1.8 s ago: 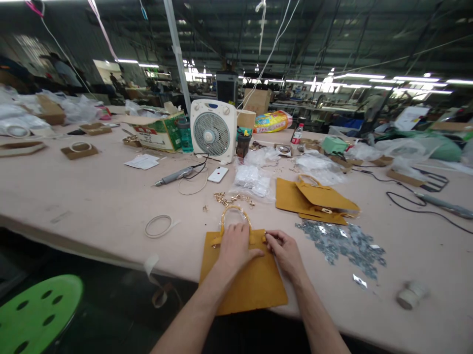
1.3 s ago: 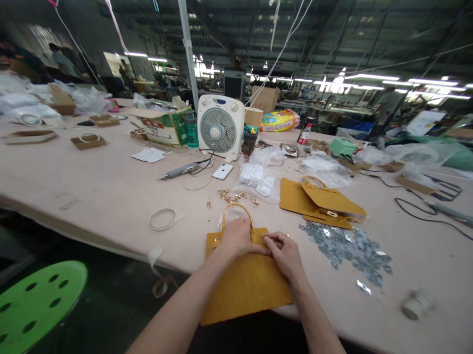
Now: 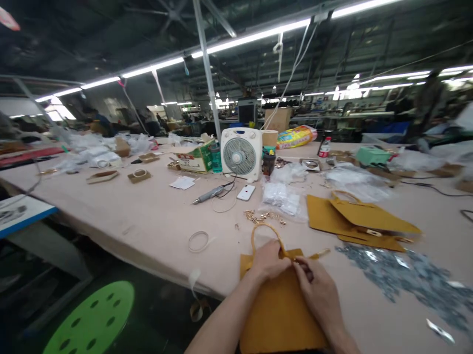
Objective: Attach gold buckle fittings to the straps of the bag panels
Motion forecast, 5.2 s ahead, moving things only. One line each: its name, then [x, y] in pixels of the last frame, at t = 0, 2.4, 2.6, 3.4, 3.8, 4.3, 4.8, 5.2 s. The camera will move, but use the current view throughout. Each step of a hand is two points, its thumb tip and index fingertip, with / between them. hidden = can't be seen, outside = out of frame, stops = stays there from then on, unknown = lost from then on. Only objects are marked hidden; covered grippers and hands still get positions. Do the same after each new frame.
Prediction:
mustard yellow bag panel with handle and straps: [279, 303] hidden [273, 260] [274, 274] [275, 282] [278, 280] stops
small gold buckle fitting: [237, 226] [237, 229] [234, 237] [235, 237] [244, 241] [263, 251] [253, 239] [246, 231]
left hand: [292, 261]/[287, 251] [239, 226]/[242, 230] [224, 231]/[236, 237] [227, 233]/[234, 237] [240, 234]/[246, 236] [267, 256]/[264, 248] [274, 266]/[272, 253] [244, 226]/[235, 215]

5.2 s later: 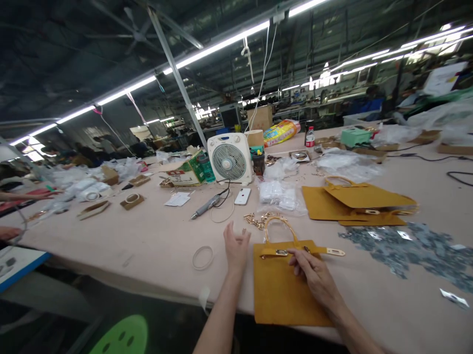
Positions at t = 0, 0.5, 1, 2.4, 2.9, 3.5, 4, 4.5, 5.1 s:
mustard yellow bag panel with handle and straps: [291, 283] [289, 282] [288, 281] [291, 292] [283, 289] [297, 289] [301, 292] stops
small gold buckle fitting: [249, 237] [242, 230] hidden [248, 254] [245, 252] stops
thin roll of white tape: [202, 258] [202, 258] [202, 258] [202, 258] [202, 258] [213, 262] stops
left hand: [246, 233]/[235, 223] [244, 230]/[243, 222] [257, 225]/[258, 222] [248, 254]/[249, 247] [217, 274]/[216, 258] [218, 269]/[221, 264] [219, 268]/[224, 262] [221, 268]/[227, 259] [225, 266]/[230, 263]
right hand: [298, 255]/[288, 253] [293, 257]/[284, 255] [295, 253]/[287, 255] [287, 267]/[284, 258] [282, 267]/[281, 246] [287, 261]/[286, 246] [229, 263]/[224, 253] [229, 264]/[224, 266] [229, 265]/[225, 267]

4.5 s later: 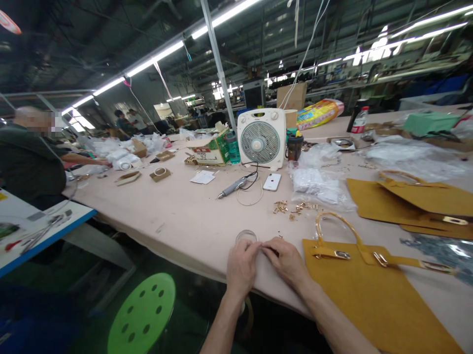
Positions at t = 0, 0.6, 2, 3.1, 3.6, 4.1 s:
small gold buckle fitting: [281, 239] [281, 239] [281, 239] [319, 238] [318, 238] [325, 244]
left hand: [256, 251]/[262, 243] [260, 250]/[265, 248] [273, 242]/[275, 227] [322, 242]/[326, 234] [322, 242]/[324, 234] [327, 246]/[333, 239]
right hand: [266, 250]/[260, 250] [266, 250]/[261, 251] [350, 232]/[347, 231] [333, 243]/[327, 246] [329, 244]/[325, 245] [333, 248]/[328, 230]

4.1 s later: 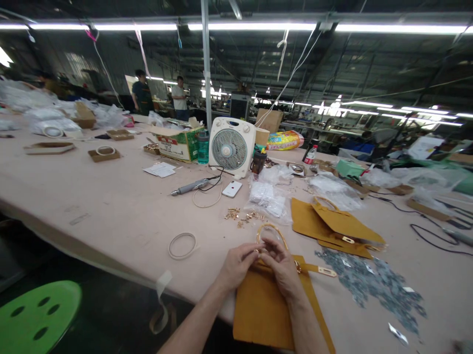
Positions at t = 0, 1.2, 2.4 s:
small gold buckle fitting: [259, 252] [262, 253] outside
left hand: [258, 253]/[265, 248] [266, 262]/[262, 246] outside
right hand: [262, 255]/[264, 239] [268, 250]/[265, 259] outside/[339, 353]

